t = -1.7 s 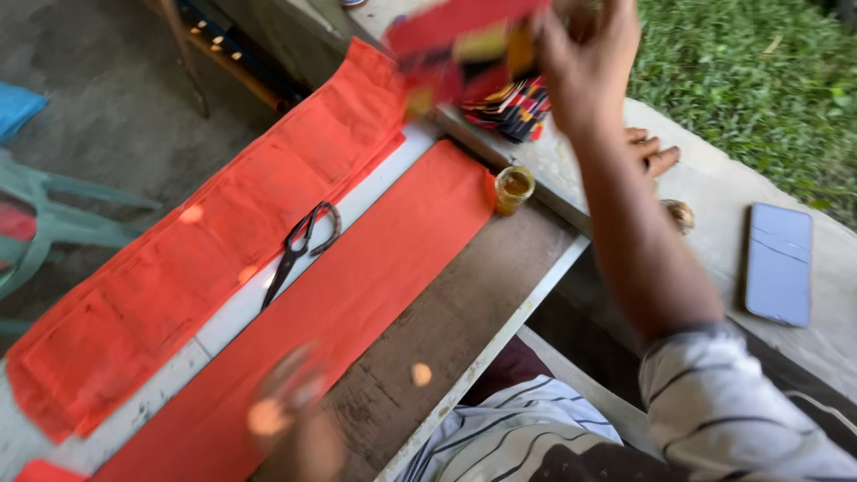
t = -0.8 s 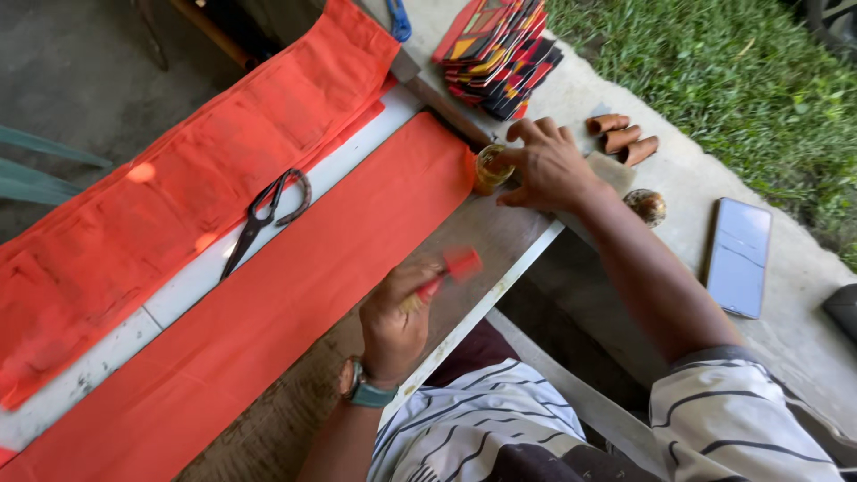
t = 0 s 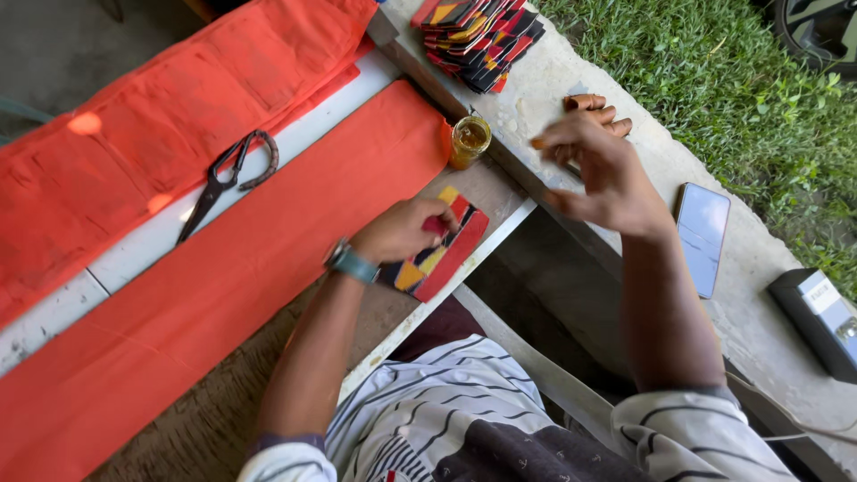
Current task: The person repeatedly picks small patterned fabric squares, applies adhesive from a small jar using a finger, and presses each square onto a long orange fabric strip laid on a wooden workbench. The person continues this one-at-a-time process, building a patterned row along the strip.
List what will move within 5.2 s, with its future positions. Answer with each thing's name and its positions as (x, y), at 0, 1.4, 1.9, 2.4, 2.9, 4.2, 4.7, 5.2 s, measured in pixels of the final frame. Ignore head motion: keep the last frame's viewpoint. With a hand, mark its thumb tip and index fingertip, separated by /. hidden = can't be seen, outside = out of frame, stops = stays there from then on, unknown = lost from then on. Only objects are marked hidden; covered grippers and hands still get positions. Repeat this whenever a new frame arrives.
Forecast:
patterned fabric piece with red edge: (439, 248) (444, 233) (444, 226) (441, 223) (447, 222) (412, 211) (411, 209) (447, 224)
left hand: (436, 240)/(449, 228) (441, 242)/(453, 212) (436, 233)/(453, 206) (433, 231)/(451, 203) (438, 228)/(455, 200) (424, 248)/(430, 225) (421, 242)/(428, 226) (443, 239)/(444, 233)
right hand: (539, 205)/(527, 148) (473, 180)/(462, 135) (525, 201)/(509, 147) (495, 288)/(472, 217) (473, 316)/(438, 269) (504, 269)/(467, 200) (492, 289)/(455, 242) (477, 176)/(464, 130)

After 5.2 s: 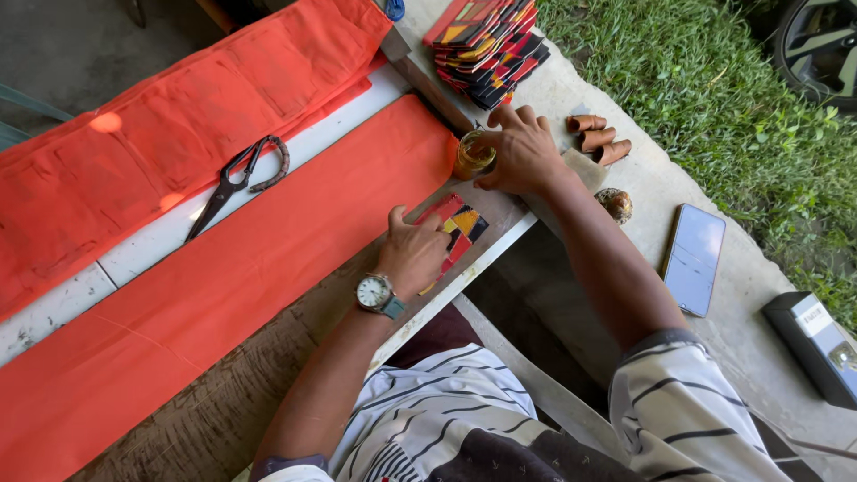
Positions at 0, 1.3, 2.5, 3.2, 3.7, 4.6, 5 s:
patterned fabric piece with red edge: (449, 234) (448, 230) (377, 169) (421, 229) (426, 229) (448, 216) (477, 199)
left hand: (444, 249)/(445, 244) (420, 242)/(447, 232) (378, 203)/(382, 175) (428, 247)/(438, 244) (426, 239)/(442, 230) (306, 265)/(267, 235) (274, 323)/(223, 272)
right hand: (479, 189)/(469, 144) (482, 305)/(464, 239) (484, 173)/(475, 149) (494, 314)/(464, 244) (483, 320)/(456, 270) (500, 232)/(536, 168) (516, 222)/(542, 159)

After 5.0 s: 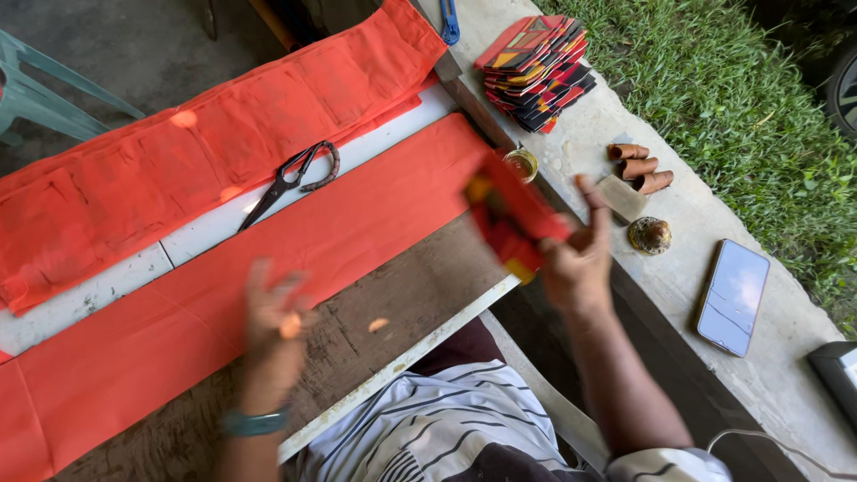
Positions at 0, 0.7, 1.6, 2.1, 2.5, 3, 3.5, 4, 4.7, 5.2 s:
patterned fabric piece with red edge: (512, 217) (397, 229) (456, 164) (457, 167) (457, 162) (460, 161) (463, 157) stops
small glass jar of adhesive: (520, 166) (520, 166) (529, 219) (528, 218) (529, 216) (531, 207) stops
left hand: (305, 317)/(263, 264) (359, 233)/(324, 197) (422, 160)/(402, 143) (425, 162)/(405, 142) (436, 193)/(410, 142) (447, 190)/(415, 139) (451, 157)/(469, 181) (409, 106)/(430, 130) (346, 255)/(319, 214) (329, 288)/(304, 244)
right hand: (548, 242)/(579, 184) (497, 217)/(587, 145) (500, 253)/(554, 185) (495, 256)/(549, 188) (501, 254)/(550, 189) (529, 256)/(586, 202) (486, 278)/(506, 247) (481, 282)/(494, 252) (455, 222)/(458, 198) (418, 95)/(418, 97)

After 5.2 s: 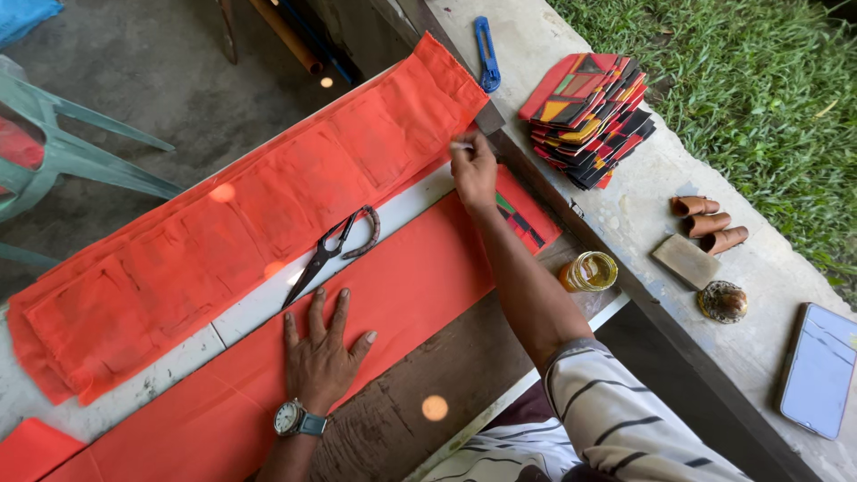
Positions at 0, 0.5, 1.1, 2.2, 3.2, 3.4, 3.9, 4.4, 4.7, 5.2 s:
left hand: (370, 336)/(342, 290) (372, 331)/(340, 289) (501, 222)/(510, 197) (493, 263)/(511, 242) (473, 231)/(464, 196) (482, 212)/(474, 184) (504, 244)/(510, 221) (309, 302)/(278, 280) (174, 403)/(114, 410) (377, 281)/(351, 255)
right hand: (451, 132)/(451, 132) (454, 194)/(490, 153) (491, 323)/(529, 277) (481, 343)/(514, 288) (494, 332)/(525, 278) (494, 334)/(524, 281) (493, 339)/(520, 286) (467, 310)/(485, 257) (461, 242)/(490, 191) (492, 319)/(506, 274)

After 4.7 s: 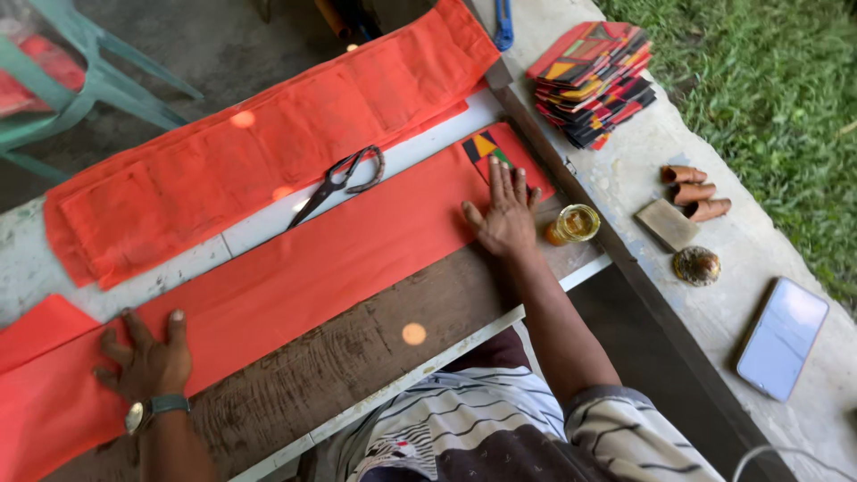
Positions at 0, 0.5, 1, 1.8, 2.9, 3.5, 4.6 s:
patterned fabric piece with red edge: (573, 52) (573, 52) (573, 52) (576, 52) (520, 56) (501, 247) (493, 239)
left hand: (178, 317)/(123, 317) (378, 230)/(356, 203) (522, 123)/(512, 105) (567, 72)/(548, 72) (489, 59)/(481, 48) (498, 272)/(508, 250) (492, 270)/(495, 245)
right hand: (462, 201)/(495, 156) (480, 270)/(498, 226) (594, 256)/(622, 210) (557, 244)/(562, 214) (571, 256)/(576, 216) (569, 333)/(558, 248) (541, 303)/(535, 271)

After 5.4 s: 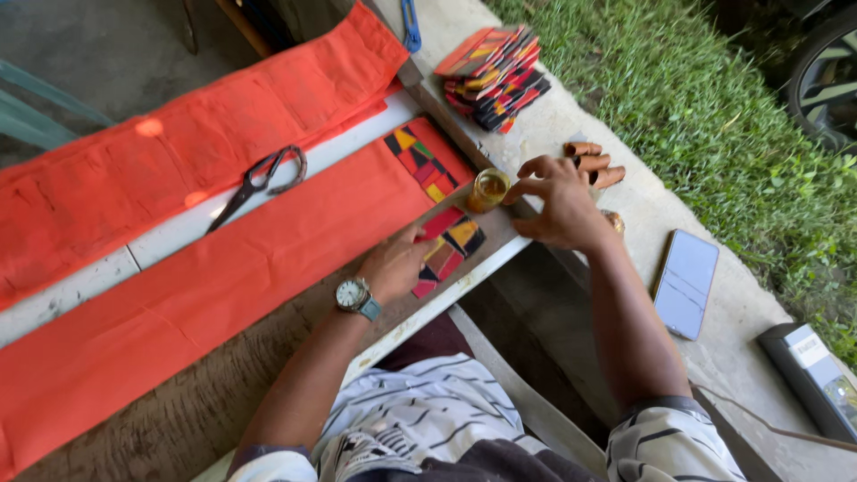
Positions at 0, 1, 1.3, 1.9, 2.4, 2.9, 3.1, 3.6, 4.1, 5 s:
patterned fabric piece with red edge: (442, 249) (441, 246) (444, 245) (414, 244) (414, 233) (412, 233) (411, 233) (423, 245) (437, 248) (436, 246)
left hand: (421, 263)/(434, 242) (429, 257)/(414, 231) (432, 257)/(415, 226) (401, 252)/(379, 256) (431, 264)/(427, 246) (422, 268)/(424, 247) (420, 263)/(425, 242) (459, 262)/(433, 251) (433, 270)/(437, 251) (413, 273)/(431, 246)
right hand: (520, 228)/(509, 202) (464, 334)/(440, 268) (459, 334)/(440, 270) (511, 214)/(507, 185) (500, 285)/(479, 225) (484, 301)/(459, 249) (477, 305)/(452, 251) (497, 222)/(495, 183) (497, 221)/(493, 186) (495, 222)/(493, 195)

